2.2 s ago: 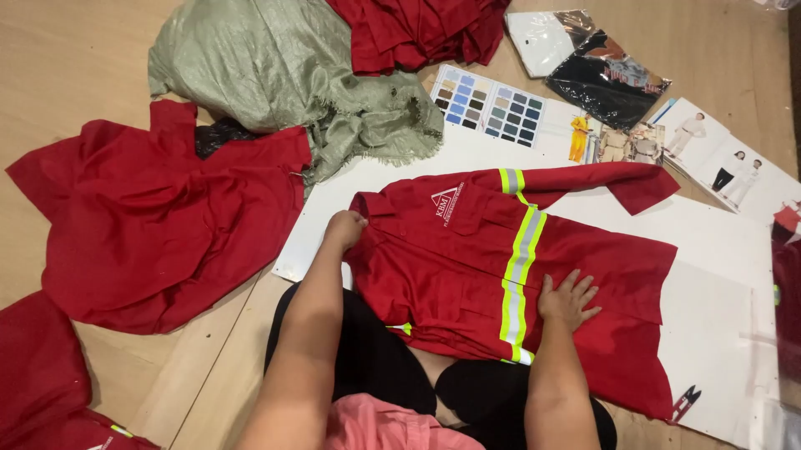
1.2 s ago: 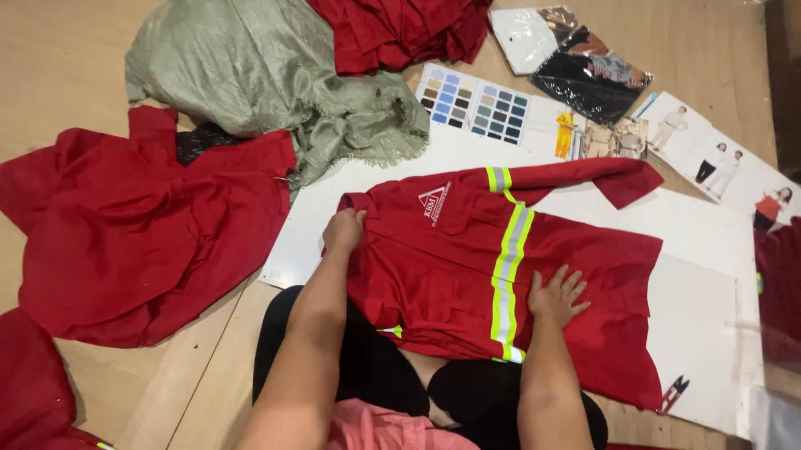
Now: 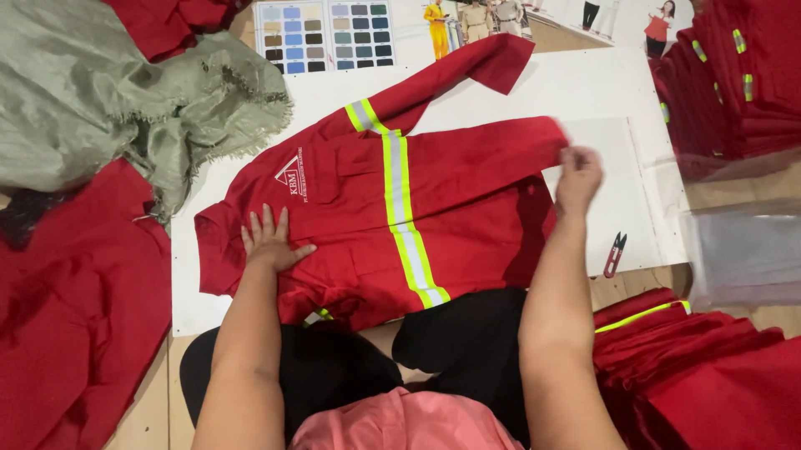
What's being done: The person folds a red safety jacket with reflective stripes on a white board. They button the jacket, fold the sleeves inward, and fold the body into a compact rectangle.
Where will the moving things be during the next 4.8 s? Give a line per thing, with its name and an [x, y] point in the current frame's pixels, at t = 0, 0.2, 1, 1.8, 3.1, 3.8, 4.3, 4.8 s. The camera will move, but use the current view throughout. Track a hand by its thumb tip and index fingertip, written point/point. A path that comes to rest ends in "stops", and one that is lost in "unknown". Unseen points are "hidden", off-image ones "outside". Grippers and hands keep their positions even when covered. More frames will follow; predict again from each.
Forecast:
left hand: [314, 246]/[284, 211] [313, 247]/[282, 212] [311, 244]/[282, 209] [343, 272]/[321, 242] [335, 265]/[325, 248] [335, 266]/[325, 249] [331, 267]/[309, 238] [333, 261]/[318, 237]
right hand: [564, 150]/[568, 150] [550, 172]/[557, 175] [530, 230]/[532, 229] [428, 224]/[440, 193] [394, 250]/[398, 221] [393, 251]/[398, 222] [386, 249]/[395, 215] [378, 263]/[376, 227]

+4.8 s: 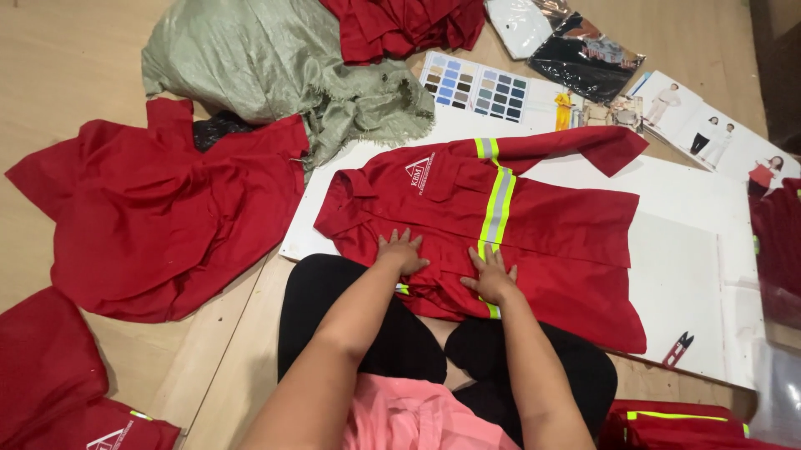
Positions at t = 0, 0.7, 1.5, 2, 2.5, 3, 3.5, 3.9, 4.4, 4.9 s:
right hand: [462, 279]/[471, 249] [462, 280]/[471, 250] [462, 276]/[470, 246] [462, 276]/[471, 246] [462, 276]/[471, 246] [463, 275]/[471, 246] [461, 273]/[474, 244] [459, 279]/[470, 248] [475, 286]/[488, 256] [476, 288]/[489, 256]

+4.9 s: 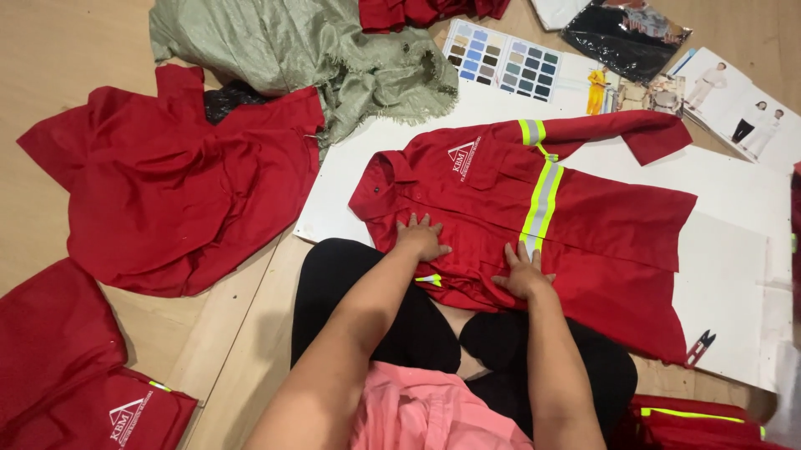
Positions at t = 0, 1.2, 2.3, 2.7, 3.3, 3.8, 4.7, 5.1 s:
red safety jacket with reflective stripes: [524, 225] [520, 183] [525, 190] [526, 197] [527, 194] [531, 193] stops
left hand: [449, 246]/[440, 226] [434, 202]/[439, 195] [455, 211]/[454, 214] [455, 222]/[456, 220] [453, 216]/[455, 222] [455, 215]/[457, 219] [465, 208]/[460, 215] [458, 213]/[460, 218]
right hand: [492, 277]/[507, 245] [466, 225]/[469, 211] [462, 227]/[462, 217] [459, 227]/[461, 224] [459, 226]/[465, 225] [458, 226]/[463, 225] [464, 222]/[472, 218] [463, 223]/[470, 220]

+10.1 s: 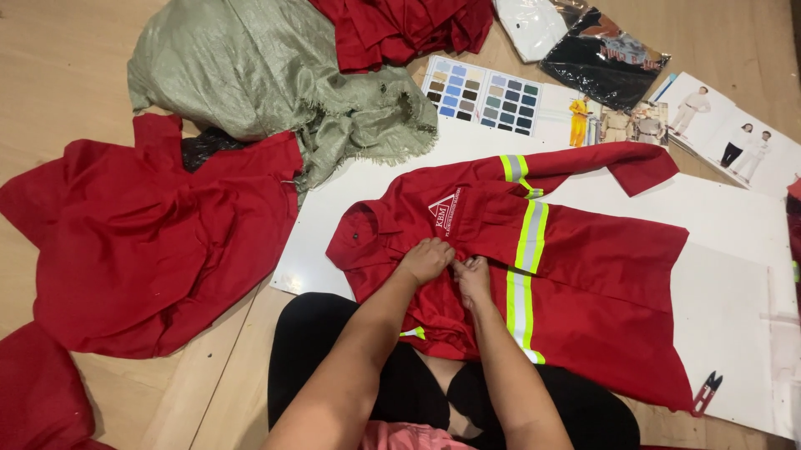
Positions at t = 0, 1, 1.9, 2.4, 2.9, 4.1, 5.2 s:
red safety jacket with reflective stripes: [512, 261] [514, 259] [500, 258] [495, 267] [499, 260] [489, 252] [488, 250]
left hand: [449, 256]/[446, 256] [449, 254]/[440, 229] [432, 252]/[412, 214] [430, 265]/[415, 230] [478, 247]/[477, 242] [471, 251]/[470, 254] [467, 255]/[470, 256]
right hand: [453, 260]/[467, 260] [455, 254]/[468, 260] [567, 268]/[579, 276] [590, 282]/[593, 288] [554, 254]/[569, 260] [475, 260]/[478, 258] [471, 256]/[484, 254]

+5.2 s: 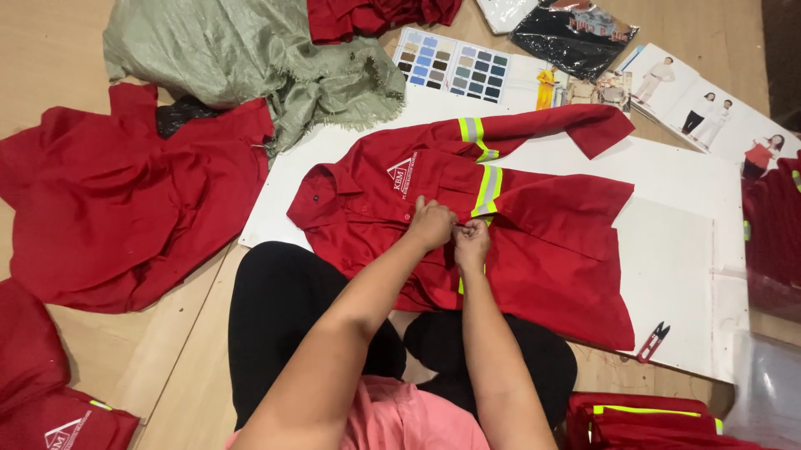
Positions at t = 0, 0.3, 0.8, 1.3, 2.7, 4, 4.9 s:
left hand: [449, 223]/[452, 225] [448, 223]/[452, 225] [452, 226]/[453, 230] [453, 230]/[451, 232] [459, 232]/[460, 223] [453, 234]/[451, 212] [485, 236]/[488, 209]
right hand: [454, 225]/[466, 223] [458, 227]/[467, 224] [456, 223]/[471, 225] [459, 222]/[474, 223] [461, 223]/[474, 225] [490, 213]/[491, 222] [576, 197]/[588, 193]

